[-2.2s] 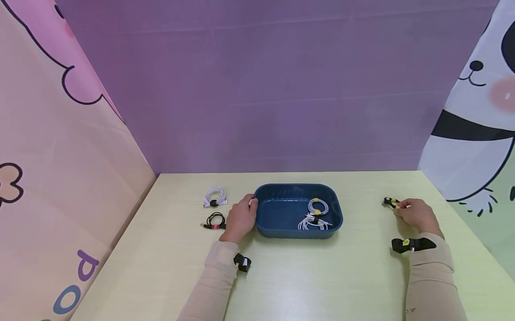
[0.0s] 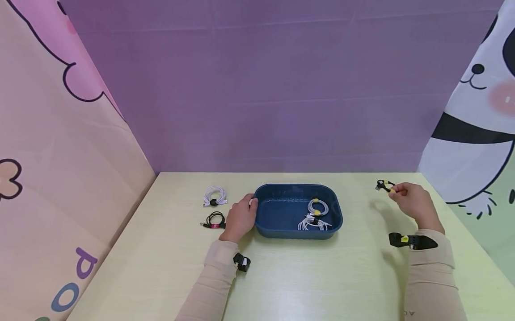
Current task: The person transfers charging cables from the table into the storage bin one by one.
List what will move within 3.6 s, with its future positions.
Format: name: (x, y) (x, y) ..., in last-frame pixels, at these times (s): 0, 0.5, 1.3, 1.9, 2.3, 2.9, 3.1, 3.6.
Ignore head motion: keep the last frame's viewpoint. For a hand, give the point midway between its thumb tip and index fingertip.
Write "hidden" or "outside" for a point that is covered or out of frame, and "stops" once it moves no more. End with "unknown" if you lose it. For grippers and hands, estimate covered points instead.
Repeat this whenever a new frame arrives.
black cable with yellow ties: (387, 186) (383, 186) (371, 185) (368, 183) (365, 183) (359, 183) (356, 183) hidden
right hand: (380, 192) (376, 191) (365, 191) (361, 189) (358, 190) (353, 189) (351, 189) unknown

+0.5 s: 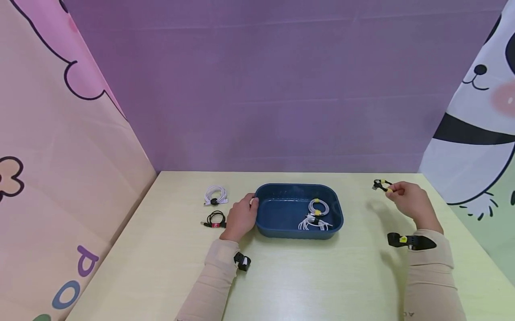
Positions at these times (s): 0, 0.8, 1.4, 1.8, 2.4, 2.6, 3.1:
black cable with yellow ties: (384, 186) (372, 185) (369, 183) (366, 184) (360, 183) (357, 183) hidden
right hand: (377, 192) (366, 191) (362, 190) (359, 190) (353, 189) (352, 189) unknown

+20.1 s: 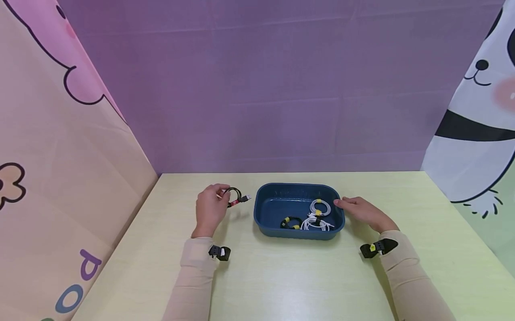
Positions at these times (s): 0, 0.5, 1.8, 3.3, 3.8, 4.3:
black cable with red tie: (235, 197) (240, 197) (253, 199) (265, 197) (270, 199) (274, 200)
left hand: (223, 189) (230, 188) (243, 190) (254, 188) (261, 188) (266, 189)

